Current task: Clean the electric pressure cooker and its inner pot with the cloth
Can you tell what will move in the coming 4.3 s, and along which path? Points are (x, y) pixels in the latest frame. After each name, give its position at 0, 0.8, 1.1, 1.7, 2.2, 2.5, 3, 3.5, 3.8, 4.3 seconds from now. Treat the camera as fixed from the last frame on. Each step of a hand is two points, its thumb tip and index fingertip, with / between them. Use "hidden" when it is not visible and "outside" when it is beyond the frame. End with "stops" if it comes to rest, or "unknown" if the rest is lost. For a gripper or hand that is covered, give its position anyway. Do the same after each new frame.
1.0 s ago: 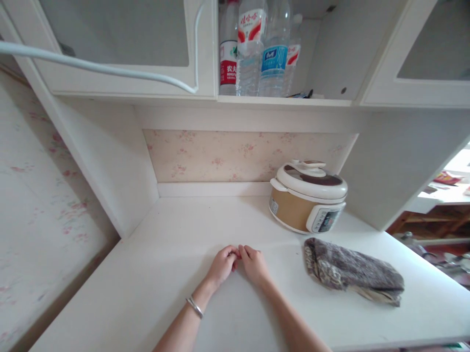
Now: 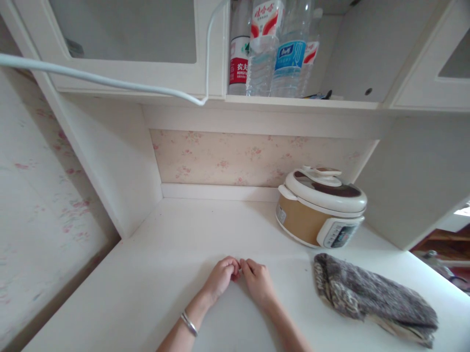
left hand: (234, 271)/(237, 274) (236, 268)/(240, 269) (240, 262)/(241, 263) (240, 265)/(245, 265) stops

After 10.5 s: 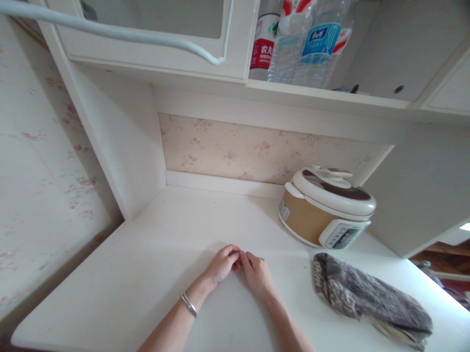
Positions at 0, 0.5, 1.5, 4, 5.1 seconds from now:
white and gold electric pressure cooker: (327, 208) (327, 208) (327, 208) (193, 186) (189, 188)
left hand: (241, 254)/(243, 255) (240, 254)/(243, 256) (241, 254)/(244, 256) (149, 167)/(152, 176) (214, 219)/(220, 216)
right hand: (242, 253)/(241, 268) (243, 253)/(241, 267) (242, 254)/(240, 268) (298, 265)/(290, 264) (295, 265)/(289, 268)

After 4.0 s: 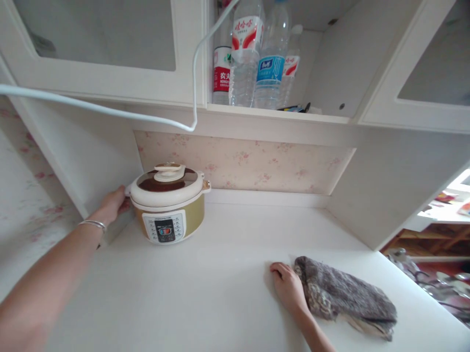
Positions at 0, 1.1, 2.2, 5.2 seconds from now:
white and gold electric pressure cooker: (170, 203) (164, 207) (158, 208) (158, 208)
folded gray-brown cloth: (346, 294) (346, 294) (322, 290) (122, 291)
left hand: (122, 189)/(127, 198) (195, 234)/(203, 230) (220, 324)/(232, 315) (161, 299)/(164, 277)
right hand: (277, 272)/(270, 272) (273, 273)/(269, 276) (295, 279)/(299, 273) unknown

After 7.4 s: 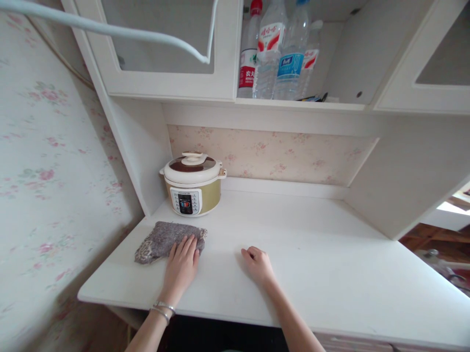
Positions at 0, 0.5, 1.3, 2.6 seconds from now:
left hand: (197, 252)/(199, 239) (196, 249)/(198, 237) (245, 240)/(240, 250) (240, 239)/(236, 250)

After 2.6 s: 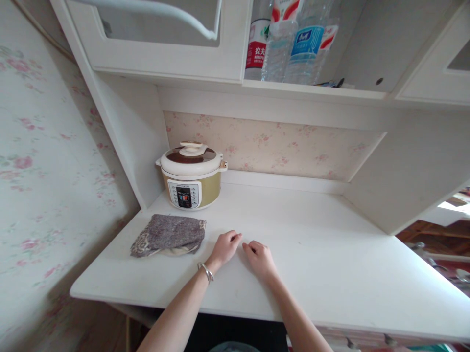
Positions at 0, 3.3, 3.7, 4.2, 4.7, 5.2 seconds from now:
right hand: (246, 244)/(249, 257) (252, 237)/(252, 249) (247, 235)/(248, 247) stops

